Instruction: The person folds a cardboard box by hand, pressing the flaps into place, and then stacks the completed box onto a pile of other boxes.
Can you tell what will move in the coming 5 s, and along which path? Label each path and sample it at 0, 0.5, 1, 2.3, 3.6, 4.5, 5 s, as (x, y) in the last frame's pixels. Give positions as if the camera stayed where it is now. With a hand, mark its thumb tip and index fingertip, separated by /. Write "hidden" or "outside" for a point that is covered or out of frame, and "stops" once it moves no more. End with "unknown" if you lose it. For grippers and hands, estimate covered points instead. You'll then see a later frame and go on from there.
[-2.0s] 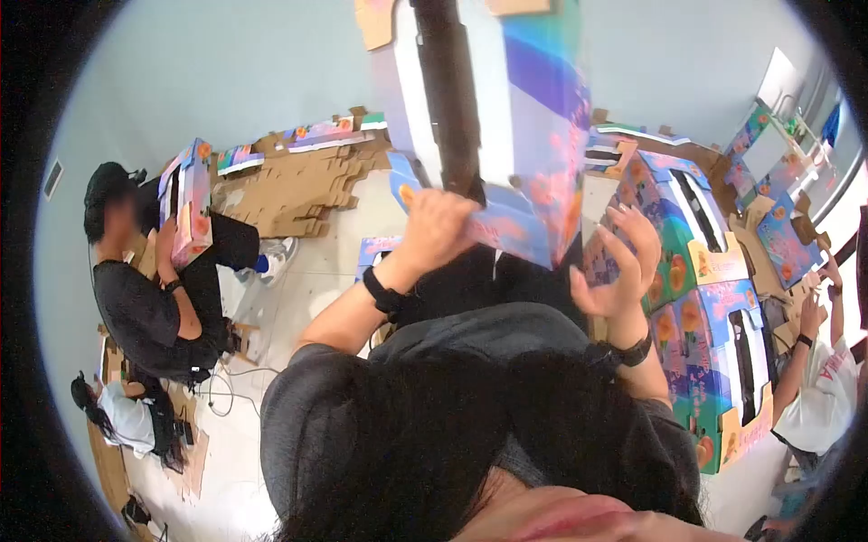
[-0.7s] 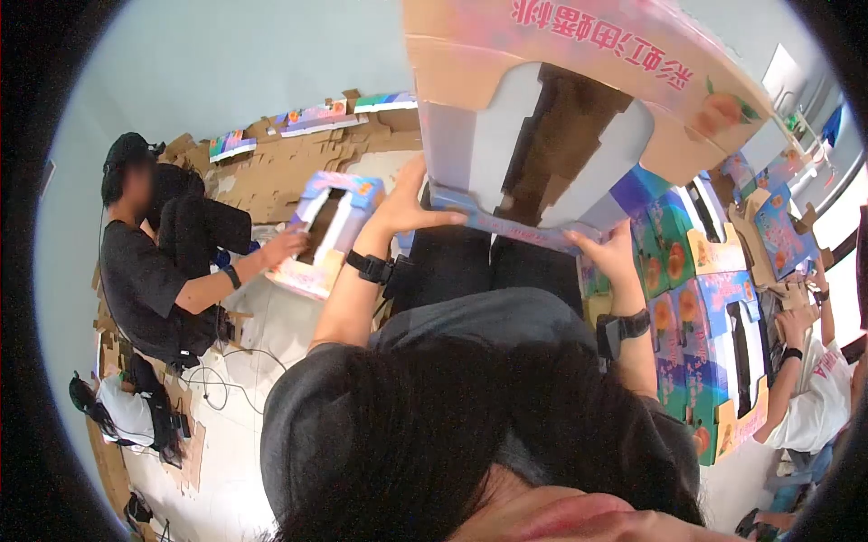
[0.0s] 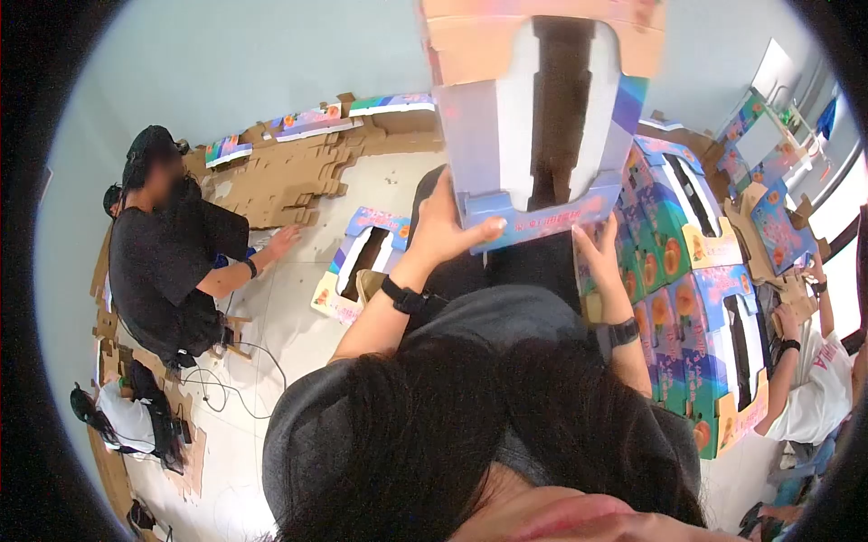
colorful peach-print cardboard box: (542, 115) (500, 121) (458, 140) (455, 149) (502, 157) (509, 210) (675, 156)
left hand: (499, 225)/(464, 172) (496, 250)/(481, 207) (336, 219)/(370, 177) (367, 189)/(345, 160) (435, 218)/(402, 178) (365, 210)/(382, 193) (290, 221)/(323, 202)
right hand: (575, 228)/(599, 201) (562, 225)/(561, 208) (564, 217)/(570, 195) (578, 162)/(588, 95) (575, 207)/(560, 220) (565, 299)/(554, 229) (674, 193)/(688, 158)

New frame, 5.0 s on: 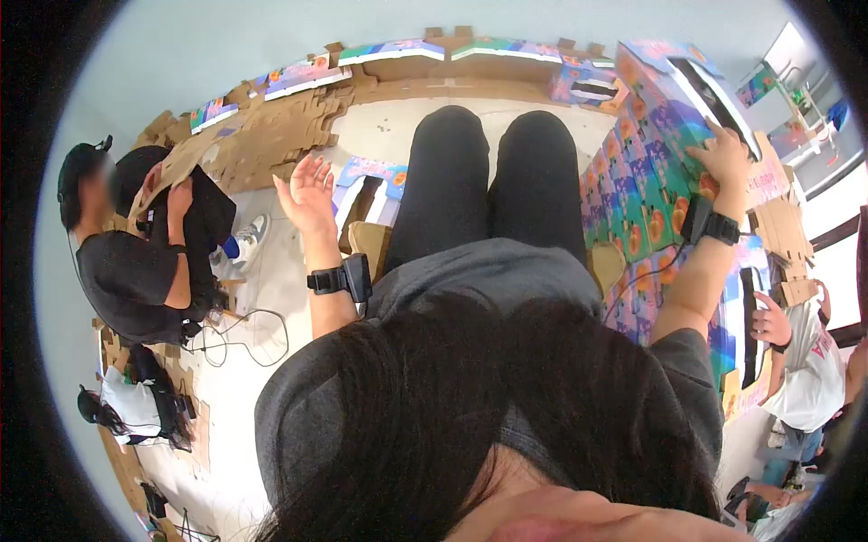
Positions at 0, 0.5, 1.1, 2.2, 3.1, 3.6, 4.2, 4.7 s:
colorful peach-print cardboard box: (692, 115) (687, 139) (696, 141) stops
colorful peach-print cardboard box: (366, 196) (366, 196) (366, 196) (358, 201) (360, 196) (314, 120) (432, 50) (509, 111)
left hand: (273, 180)/(308, 156) (289, 173)/(320, 161) (292, 173)/(321, 166) (363, 241)/(344, 230) (380, 237)/(350, 222) (334, 179)/(297, 158) (398, 176)/(369, 104) (448, 193)/(461, 132)
right hand: (692, 153)/(708, 118) (685, 161)/(702, 138) (686, 152)/(708, 133) (573, 145)/(564, 158) (571, 170)/(564, 178) (569, 151)/(566, 155) (605, 122)/(608, 110) (535, 155)/(553, 142)

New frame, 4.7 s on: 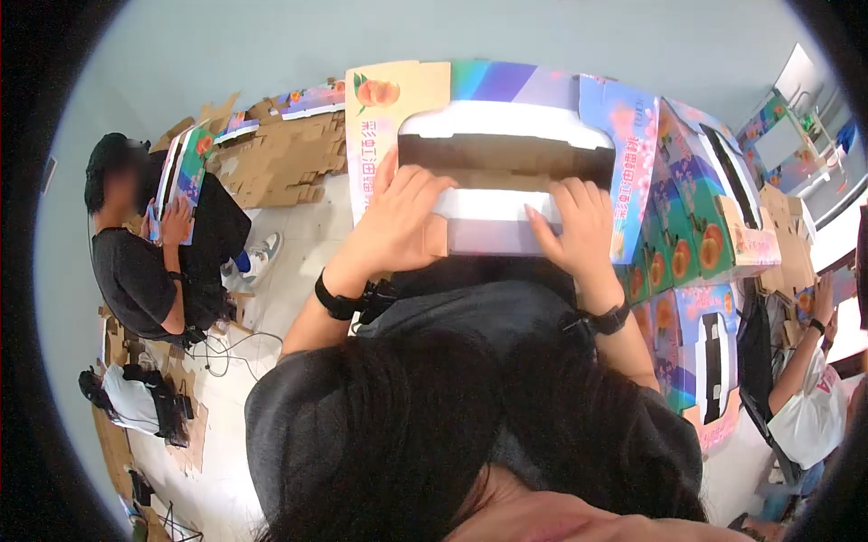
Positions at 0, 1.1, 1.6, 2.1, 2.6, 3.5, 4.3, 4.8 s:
colorful peach-print cardboard box: (502, 163) (493, 190) (488, 189) (489, 194) (490, 197) (497, 176) (491, 155) (494, 161)
left hand: (439, 246)/(452, 183) (494, 278)/(487, 234) (411, 221)/(498, 226) (382, 196)/(424, 148) (379, 203)/(425, 151) (489, 250)/(490, 197) (497, 209)/(480, 166) (499, 218)/(482, 174)
right hand: (531, 209)/(552, 195) (595, 163)/(628, 134) (597, 195)/(641, 170) (603, 206)/(645, 177) (598, 219)/(642, 188) (593, 110)/(615, 101) (525, 187)/(546, 158) (530, 195)/(550, 171)

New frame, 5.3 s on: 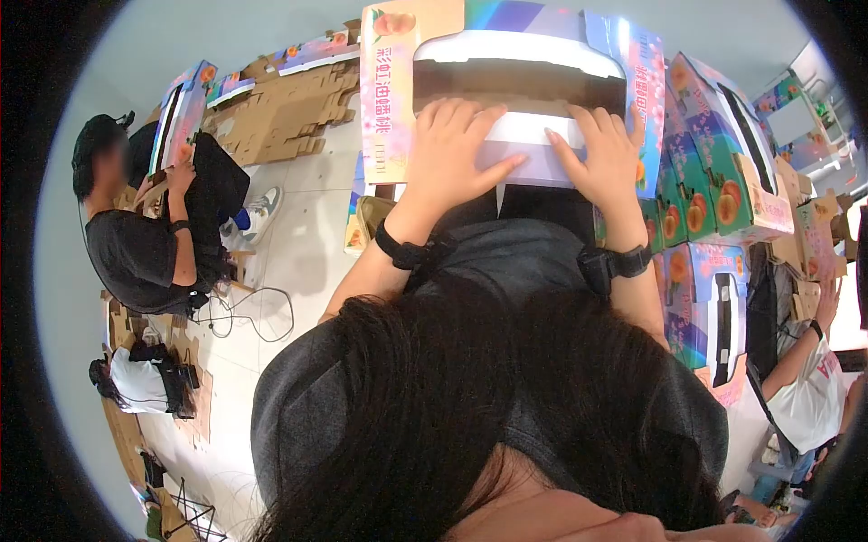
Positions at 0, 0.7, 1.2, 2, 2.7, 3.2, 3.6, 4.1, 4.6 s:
colorful peach-print cardboard box: (513, 92) (513, 95) (514, 97) (522, 99) (522, 104) (522, 99) (514, 99) (500, 104) (507, 111)
left hand: (517, 156)/(502, 110) (519, 160)/(504, 113) (519, 163)/(505, 116) (435, 20)/(458, 28) (431, 15)/(465, 15) (541, 206)/(564, 152) (530, 189)/(537, 130) (507, 194)/(503, 130) (521, 199)/(517, 143)
right hand: (552, 133)/(572, 110) (553, 136)/(577, 122) (554, 138)/(579, 126) (559, 146)/(582, 132) (554, 151)/(581, 138) (560, 144)/(584, 130) (533, 182)/(557, 111) (529, 195)/(522, 127) (532, 206)/(537, 142)

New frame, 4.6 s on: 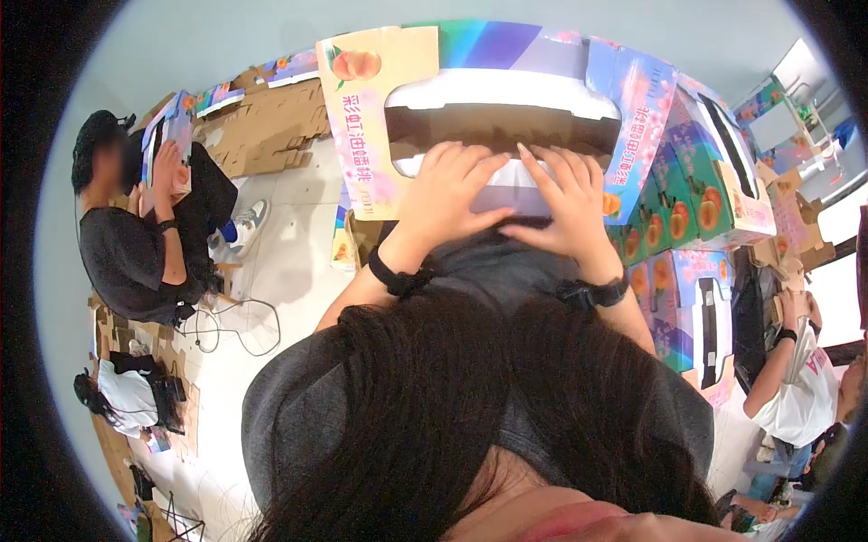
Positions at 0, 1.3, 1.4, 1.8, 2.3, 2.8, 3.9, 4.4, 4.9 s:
colorful peach-print cardboard box: (495, 126) (500, 111) (499, 109) (499, 114) (499, 109) (670, 81) (727, 142) (629, 81) (608, 119)
colorful peach-print cardboard box: (701, 325) (746, 339) (743, 346) (740, 307) (755, 321) (755, 321) hidden hidden hidden
left hand: (508, 211)/(504, 157) (513, 184)/(505, 130) (513, 184)/(503, 129) (517, 189)/(508, 136) (518, 172)/(499, 97) (408, 148)/(396, 113) (412, 150)/(398, 123) (558, 146)/(492, 52) (541, 170)/(507, 92)
right hand: (519, 217)/(524, 155) (730, 401)/(772, 349) (723, 389)/(763, 341) (711, 321)/(747, 284) (542, 194)/(511, 131) (677, 133)/(690, 75) (705, 159)/(735, 125) (656, 142)/(657, 110) (691, 90)/(653, 79)

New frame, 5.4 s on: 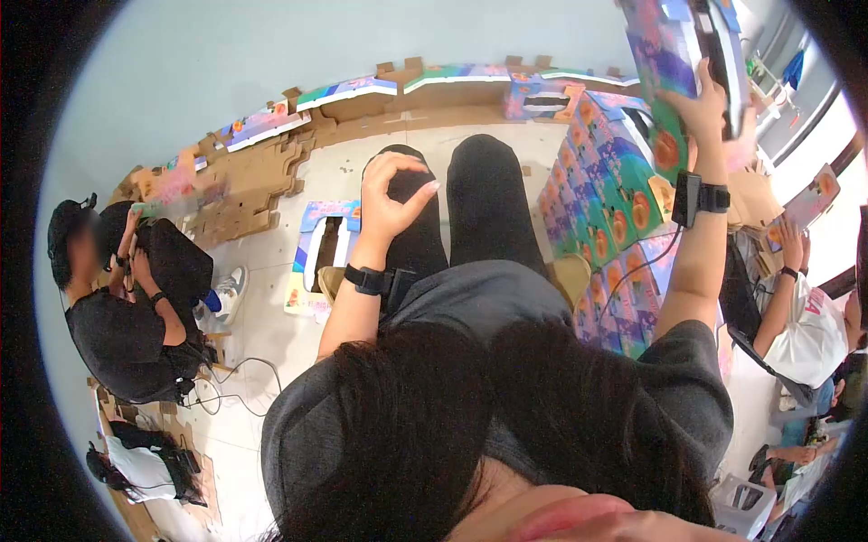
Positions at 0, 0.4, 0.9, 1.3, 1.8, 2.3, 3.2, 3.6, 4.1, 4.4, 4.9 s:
colorful peach-print cardboard box: (685, 75) (675, 134) (666, 138) stops
colorful peach-print cardboard box: (323, 255) (323, 255) (323, 255) (323, 255) (312, 240) (319, 216) (312, 115) (334, 68) (448, 154) (451, 157) (459, 167)
left hand: (437, 185)/(419, 172) (394, 168)/(386, 186) (343, 169)/(334, 159) (337, 242)/(330, 248) (341, 299)/(325, 288) (363, 301)/(330, 277) (288, 215)/(273, 205) (347, 199)/(289, 137) (376, 268)/(420, 208) (429, 280)/(452, 196) (469, 255)/(463, 193)
right hand: (660, 90)/(696, 60) (656, 146)/(671, 115) (644, 118)/(651, 93) (444, 198)/(465, 198) (445, 199)/(465, 199) (433, 171)/(444, 171) (455, 169)/(468, 174) (529, 169)/(541, 173) (518, 219)/(527, 193) (493, 216)/(504, 182) (513, 206)/(525, 163)

